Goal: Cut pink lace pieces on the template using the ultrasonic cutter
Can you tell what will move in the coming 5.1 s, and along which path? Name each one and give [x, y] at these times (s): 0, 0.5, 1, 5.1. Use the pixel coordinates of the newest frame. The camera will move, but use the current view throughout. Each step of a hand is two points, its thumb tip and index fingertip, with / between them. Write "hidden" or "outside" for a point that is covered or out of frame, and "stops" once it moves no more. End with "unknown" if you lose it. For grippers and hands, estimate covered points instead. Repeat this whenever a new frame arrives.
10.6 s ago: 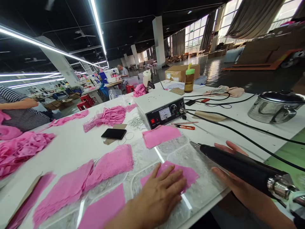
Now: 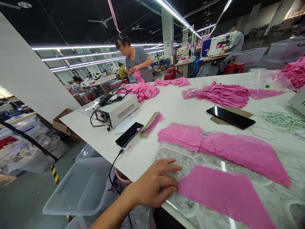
left hand: [173, 189]/[180, 191] [179, 184]/[177, 186] [175, 180]/[178, 179] [162, 179]/[181, 188]

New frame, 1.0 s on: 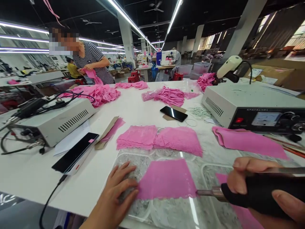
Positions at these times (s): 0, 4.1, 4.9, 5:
black handheld ultrasonic cutter: hidden [173, 185] [161, 189] [159, 190]
left hand: [134, 189]/[137, 187] [120, 195]/[139, 196] [121, 196]/[138, 198] [120, 196]/[138, 198]

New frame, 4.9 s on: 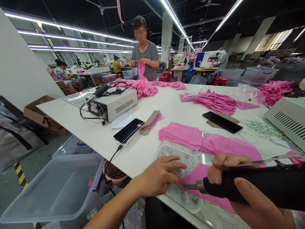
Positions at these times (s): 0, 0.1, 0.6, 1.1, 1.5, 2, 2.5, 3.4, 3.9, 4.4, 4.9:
black handheld ultrasonic cutter: [260, 184] [261, 184] [265, 173] [260, 169] outside outside hidden outside outside outside outside
left hand: [165, 177]/[182, 186] [165, 177]/[182, 186] [169, 175]/[185, 185] [169, 174]/[185, 185] [187, 180]/[200, 180] [205, 184]/[211, 181] outside/[260, 208] [249, 219]/[252, 194] [246, 218]/[253, 193] [248, 219]/[250, 195] [255, 225]/[253, 196]
right hand: [231, 171]/[229, 170] [232, 171]/[230, 173] [236, 160]/[231, 160] [227, 158]/[228, 161] [271, 143]/[271, 144] outside outside outside outside outside outside

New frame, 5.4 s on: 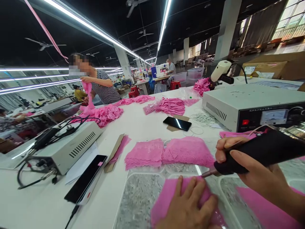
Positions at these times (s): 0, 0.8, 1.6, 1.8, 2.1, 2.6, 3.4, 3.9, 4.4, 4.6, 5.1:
black handheld ultrasonic cutter: [257, 153] [198, 153] [189, 153] [185, 159] [183, 161] [180, 165] [178, 166] [170, 177] [171, 176] [197, 151] [218, 150]
left hand: outside/[216, 196] [170, 225]/[167, 202] outside/[165, 213] outside/[161, 221] outside/[161, 225] outside outside outside outside outside/[157, 228] outside/[165, 204]
right hand: [229, 149]/[231, 149] [180, 153]/[181, 152] [171, 154]/[174, 155] [168, 160]/[172, 160] [167, 162]/[170, 162] [163, 168]/[166, 167] [160, 169]/[165, 169] [149, 181]/[156, 180] [154, 181]/[155, 177] [178, 154]/[180, 153] [197, 149]/[198, 148]

